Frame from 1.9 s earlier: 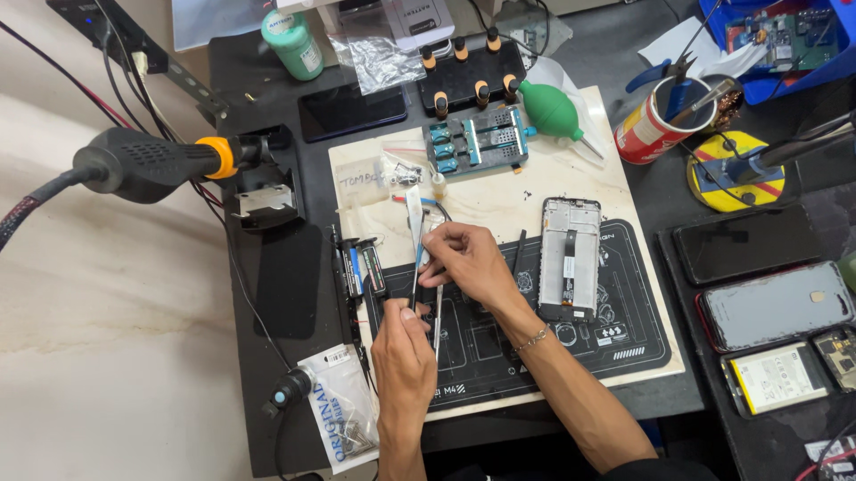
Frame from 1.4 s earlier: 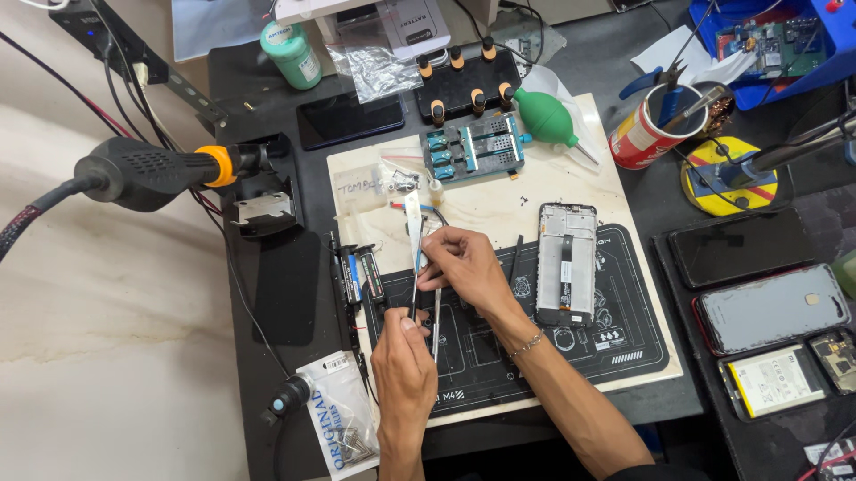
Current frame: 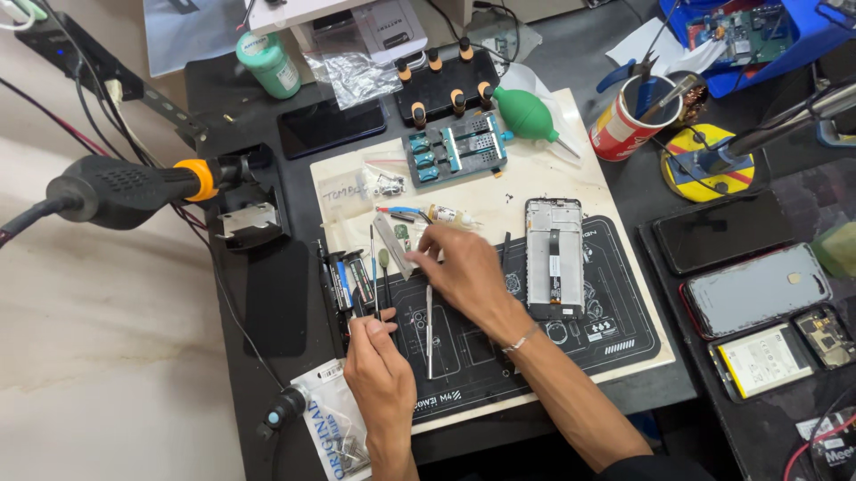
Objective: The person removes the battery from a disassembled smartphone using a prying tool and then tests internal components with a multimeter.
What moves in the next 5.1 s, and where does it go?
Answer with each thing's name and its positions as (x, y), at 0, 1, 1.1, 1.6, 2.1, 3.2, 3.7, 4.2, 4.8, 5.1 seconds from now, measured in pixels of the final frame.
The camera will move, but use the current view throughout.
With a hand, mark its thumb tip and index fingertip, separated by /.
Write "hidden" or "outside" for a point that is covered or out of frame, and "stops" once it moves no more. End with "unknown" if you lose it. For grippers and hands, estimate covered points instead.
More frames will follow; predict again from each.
thin screwdriver with blue tape: (374, 289) (391, 274) (389, 273) (392, 269) (394, 274) (521, 297) (550, 286) hidden hidden hidden
small yellowish bottle with white cap: (448, 215) (439, 204) (435, 201) (430, 193) stops
left hand: (374, 320)/(385, 321) (383, 290)/(390, 295) (383, 291)/(389, 296) (383, 289)/(390, 294) (390, 288)/(392, 291) (513, 302)/(502, 297) (533, 295)/(528, 296) (570, 300)/(587, 286) (588, 286)/(603, 273) (594, 286)/(609, 272)
right hand: (409, 255)/(424, 250) (456, 202)/(457, 195) (452, 201)/(453, 192) (428, 198)/(435, 182) (441, 197)/(450, 170) (575, 309)/(581, 287) (576, 307)/(583, 284) (575, 308)/(589, 283) (582, 302)/(594, 279) (588, 304)/(595, 284)

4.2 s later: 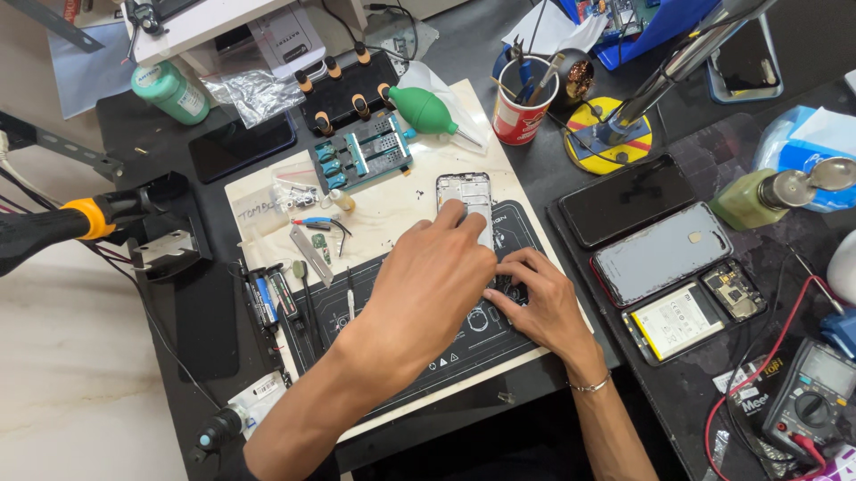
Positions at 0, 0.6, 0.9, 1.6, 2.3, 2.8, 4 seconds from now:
left hand: (453, 294)/(467, 278) (476, 277)/(487, 262) (482, 275)/(494, 260) (475, 273)/(487, 241) (476, 270)/(482, 246) (475, 268)/(481, 246) (478, 273)/(489, 243)

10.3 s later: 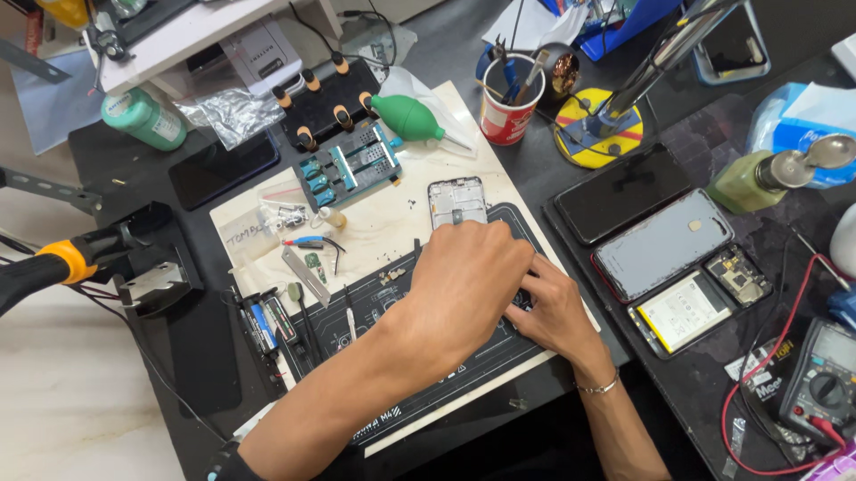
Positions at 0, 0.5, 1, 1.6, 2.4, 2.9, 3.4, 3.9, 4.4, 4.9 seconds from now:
thin screwdriver with blue tape: hidden hidden hidden hidden hidden hidden hidden (434, 271) (364, 266) (360, 259)
disassembled phone frame with silver interior: (457, 204) (457, 204) (457, 204) (457, 204) (457, 204) (457, 204) (457, 204) (457, 204) (463, 250) (467, 265)
left hand: (486, 294)/(502, 271) (474, 302)/(487, 279) (469, 291)/(476, 267) (474, 293)/(477, 273) (469, 299)/(473, 278) (471, 295)/(478, 260) (457, 285)/(462, 258) (420, 262)/(407, 250) (359, 261)/(336, 262) (350, 257)/(333, 258)
right hand: (496, 301)/(497, 275) (499, 300)/(498, 276) (498, 302)/(498, 276) (500, 302)/(499, 276) (503, 302)/(502, 279) (495, 304)/(497, 278) (493, 304)/(493, 279) (491, 308)/(490, 284) (490, 309)/(489, 287) (498, 327)/(496, 305)

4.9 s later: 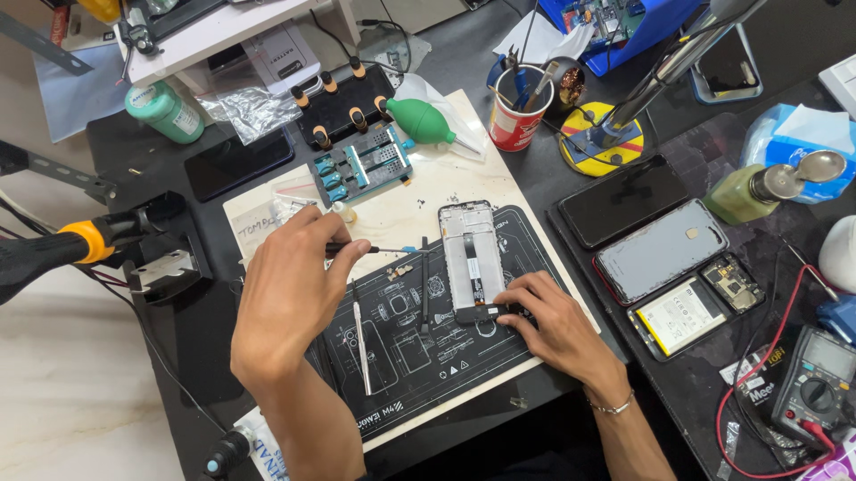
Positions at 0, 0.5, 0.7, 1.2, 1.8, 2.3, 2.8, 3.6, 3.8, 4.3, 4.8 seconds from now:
thin screwdriver with blue tape: (373, 249) (361, 224) (359, 219) (348, 221) (344, 220) (341, 221) (334, 227) (361, 286) (365, 291) (374, 293) (380, 298)
disassembled phone frame with silver interior: (473, 262) (478, 282) (478, 286) (478, 286) (478, 286) (478, 286) (478, 286) (476, 291) (479, 291) (474, 280) (472, 277)
left hand: (364, 245)/(346, 246) (344, 221)/(334, 221) (341, 219)/(331, 216) (330, 223)/(323, 213) (325, 224)/(319, 212) (321, 225)/(315, 216) (315, 228)/(309, 231) (351, 314)/(347, 318) (357, 317)/(351, 325) (379, 322)/(368, 335) (439, 332)/(426, 321)
right hand: (501, 324)/(500, 302) (511, 343)/(508, 307) (490, 279)/(486, 246) (431, 241)/(418, 214) (432, 234)/(416, 217) (434, 232)/(419, 212) (439, 226)/(441, 216) (505, 359)/(501, 319) (505, 356)/(502, 327) (502, 342)/(504, 317) (499, 340)/(504, 314)

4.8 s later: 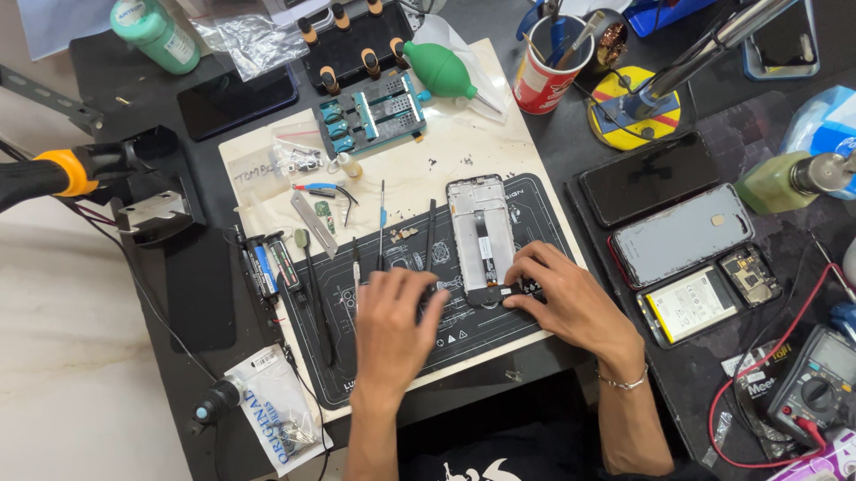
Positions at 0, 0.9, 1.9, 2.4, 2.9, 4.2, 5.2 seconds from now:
thin screwdriver with blue tape: (381, 250) (381, 250) (381, 250) (381, 250) (381, 250) (381, 250) (354, 253)
left hand: (444, 294)/(431, 281) (483, 301)/(475, 284) (482, 301)/(475, 282) (484, 302)/(476, 282) (481, 300)/(475, 281) (482, 301)/(475, 282) (346, 290)/(338, 292)
right hand: (506, 307)/(513, 281) (513, 300)/(501, 253) (512, 298)/(499, 243) (510, 299)/(498, 239) (512, 296)/(503, 234) (514, 298)/(498, 236) (511, 308)/(505, 282)

